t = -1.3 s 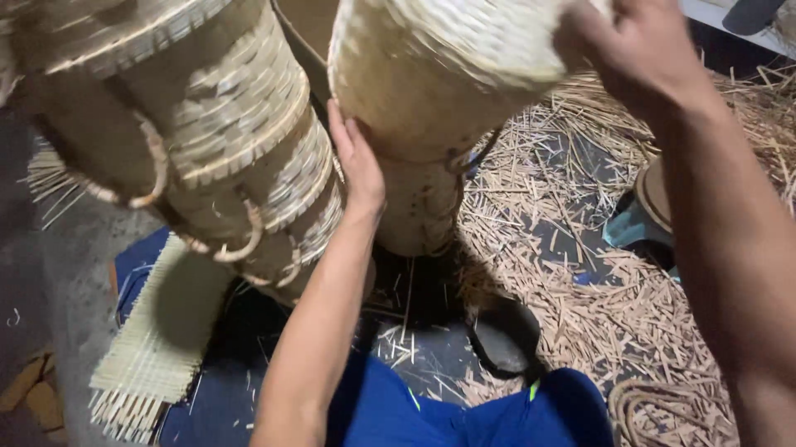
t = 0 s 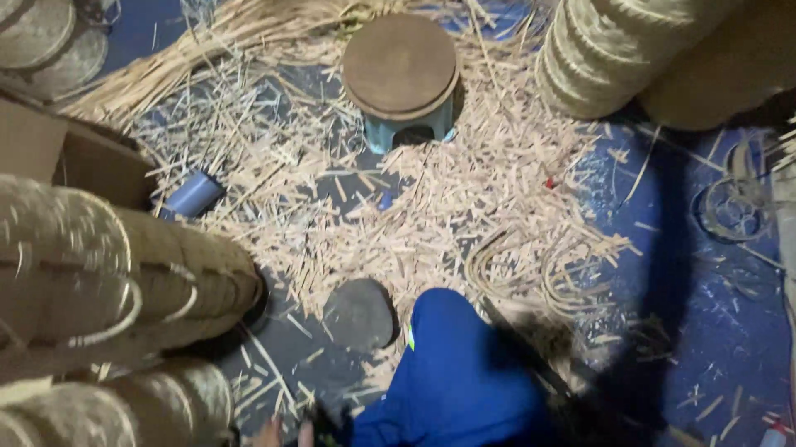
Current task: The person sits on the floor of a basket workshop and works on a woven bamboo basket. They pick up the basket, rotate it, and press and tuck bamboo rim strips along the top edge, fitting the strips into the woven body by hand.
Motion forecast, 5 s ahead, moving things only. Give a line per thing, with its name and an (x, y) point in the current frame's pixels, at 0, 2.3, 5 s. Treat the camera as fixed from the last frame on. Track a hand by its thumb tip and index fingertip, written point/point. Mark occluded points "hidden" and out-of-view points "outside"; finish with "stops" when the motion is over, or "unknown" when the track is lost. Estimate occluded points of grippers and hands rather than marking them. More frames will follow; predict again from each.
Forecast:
nested pair of woven bamboo baskets: hidden (316, 295) outside
woven bamboo basket: hidden (539, 200) outside
woven bamboo basket: hidden (485, 223) outside
woven bamboo basket: hidden (433, 245) outside
left hand: (304, 413)/(275, 402) (322, 350)/(272, 323) outside
right hand: (483, 81)/(496, 18) (708, 106)/(687, 110) unknown

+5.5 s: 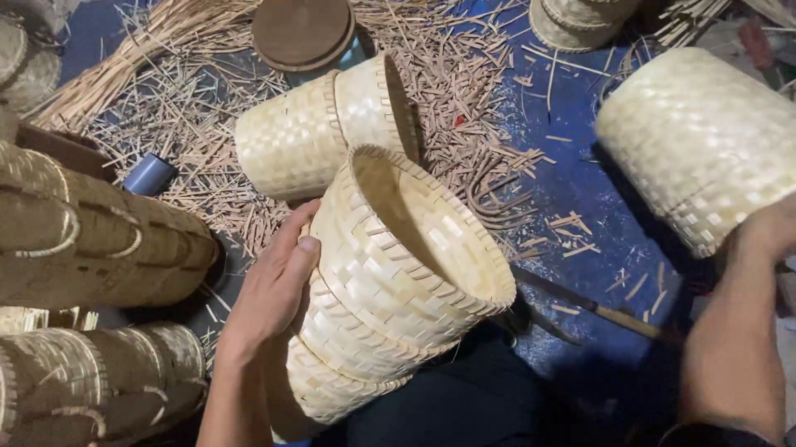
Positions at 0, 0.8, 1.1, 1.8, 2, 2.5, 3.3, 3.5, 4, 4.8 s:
woven bamboo basket with gaps under the rim: (761, 199) (557, 248) stops
woven bamboo basket: (687, 134) (534, 177) stops
woven bamboo basket: (410, 248) (391, 239) (402, 236) (485, 161) (524, 82) (503, 50) stops
woven bamboo basket: (363, 329) (349, 314) (354, 312) (362, 307) (366, 288) (338, 284) (759, 82) (744, 154) (691, 175) (691, 175)
woven bamboo basket: (326, 385) (292, 369) (305, 367) (286, 362) (281, 362) (237, 375) (328, 315) (303, 303) (433, 175) (643, 83)
left hand: (310, 242)/(315, 206) (317, 227)/(320, 199) (320, 225)/(322, 199) (322, 227)/(313, 199) (321, 235)/(317, 220) (297, 259)/(288, 241) (261, 301)/(231, 260) (214, 309)/(183, 275) (356, 258)/(298, 208) (314, 320)/(298, 298)
right hand: (788, 186)/(774, 188) (462, 296)/(454, 280) (460, 296)/(450, 281) (624, 181)/(610, 182) (629, 85)/(630, 86) (455, 178)/(450, 166) outside (742, 164)/(771, 163) (526, 212)/(526, 193) (603, 296)/(605, 321)

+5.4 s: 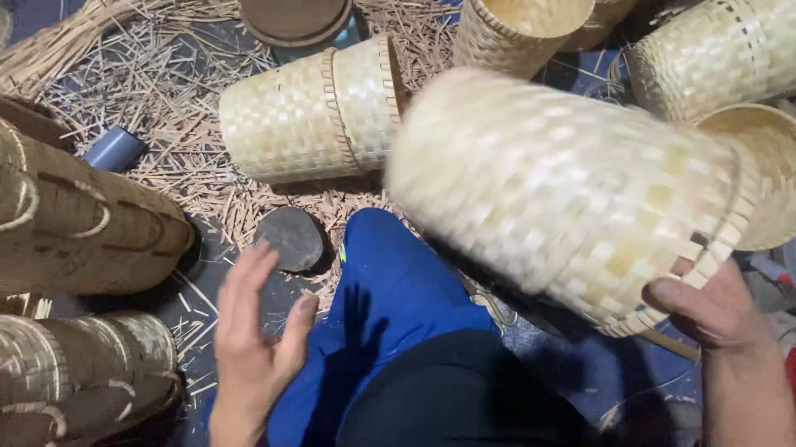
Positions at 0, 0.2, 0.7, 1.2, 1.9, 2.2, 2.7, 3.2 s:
woven bamboo basket with gaps under the rim: (678, 236) (497, 205) (407, 229) (409, 234) (505, 166) (439, 209) (342, 260) (326, 275)
woven bamboo basket: (522, 174) (369, 264) (318, 325) (324, 325) (282, 289) (205, 312) stops
left hand: (307, 295)/(271, 254) (320, 293)/(259, 223) (345, 297)/(298, 231) (332, 300)/(291, 238) (229, 276)/(212, 255) (297, 285)/(233, 218) (230, 330)/(240, 315) (247, 353)/(257, 321)
right hand: (652, 282)/(642, 210) (540, 272)/(517, 247) (467, 278)/(451, 245) (469, 271)/(457, 249) (609, 162)/(596, 139) (510, 239)/(500, 213) (392, 163)/(362, 123) (354, 202)/(331, 170)

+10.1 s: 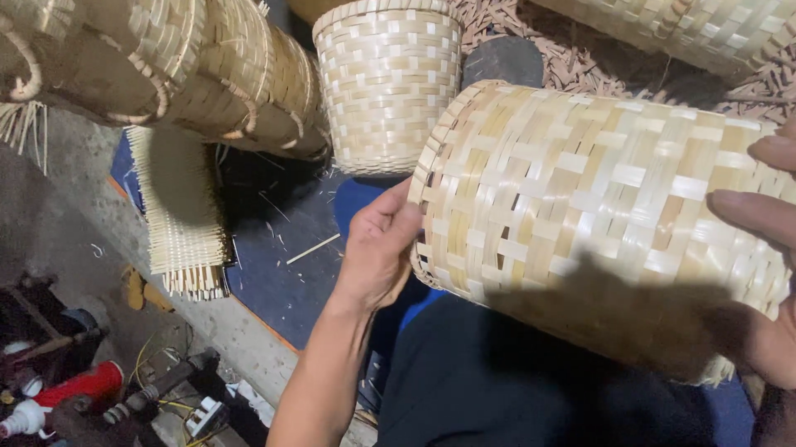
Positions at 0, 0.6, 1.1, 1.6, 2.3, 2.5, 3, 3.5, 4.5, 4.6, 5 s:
woven bamboo basket with gaps under the rim: (597, 223) (600, 222) (593, 229) (584, 218) (578, 227) (583, 225) (588, 203) (581, 205) (605, 198) (607, 201) (613, 191)
left hand: (418, 205)/(431, 174) (408, 199)/(436, 171) (407, 180)/(423, 160) (415, 175)/(437, 156) (438, 210)/(429, 164) (438, 202)/(431, 155) (450, 194)/(443, 153) (447, 194)/(437, 152) (455, 200)/(452, 153) (446, 199)/(457, 156) (434, 184)/(456, 145)

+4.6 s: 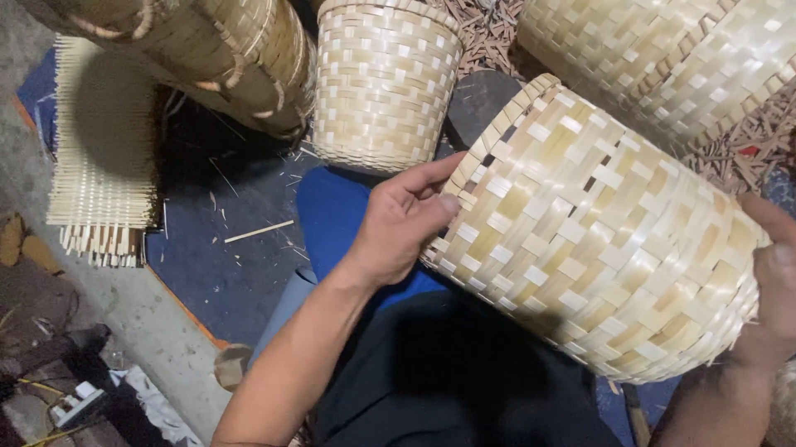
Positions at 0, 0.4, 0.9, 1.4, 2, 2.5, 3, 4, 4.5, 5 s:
woven bamboo basket with gaps under the rim: (591, 230) (596, 222) (595, 219) (606, 220) (534, 217) (517, 234) (531, 225) (525, 220) (502, 220) (527, 214)
left hand: (453, 199)/(467, 161) (446, 182)/(469, 151) (444, 163)/(466, 140) (451, 174)/(472, 146) (429, 140)/(449, 114) (428, 154)/(451, 123) (430, 158)/(457, 128) (420, 172)/(442, 139) (412, 189)/(432, 155) (417, 191)/(426, 150)
right hand: (775, 251)/(746, 209) (770, 225)/(736, 196) unknown

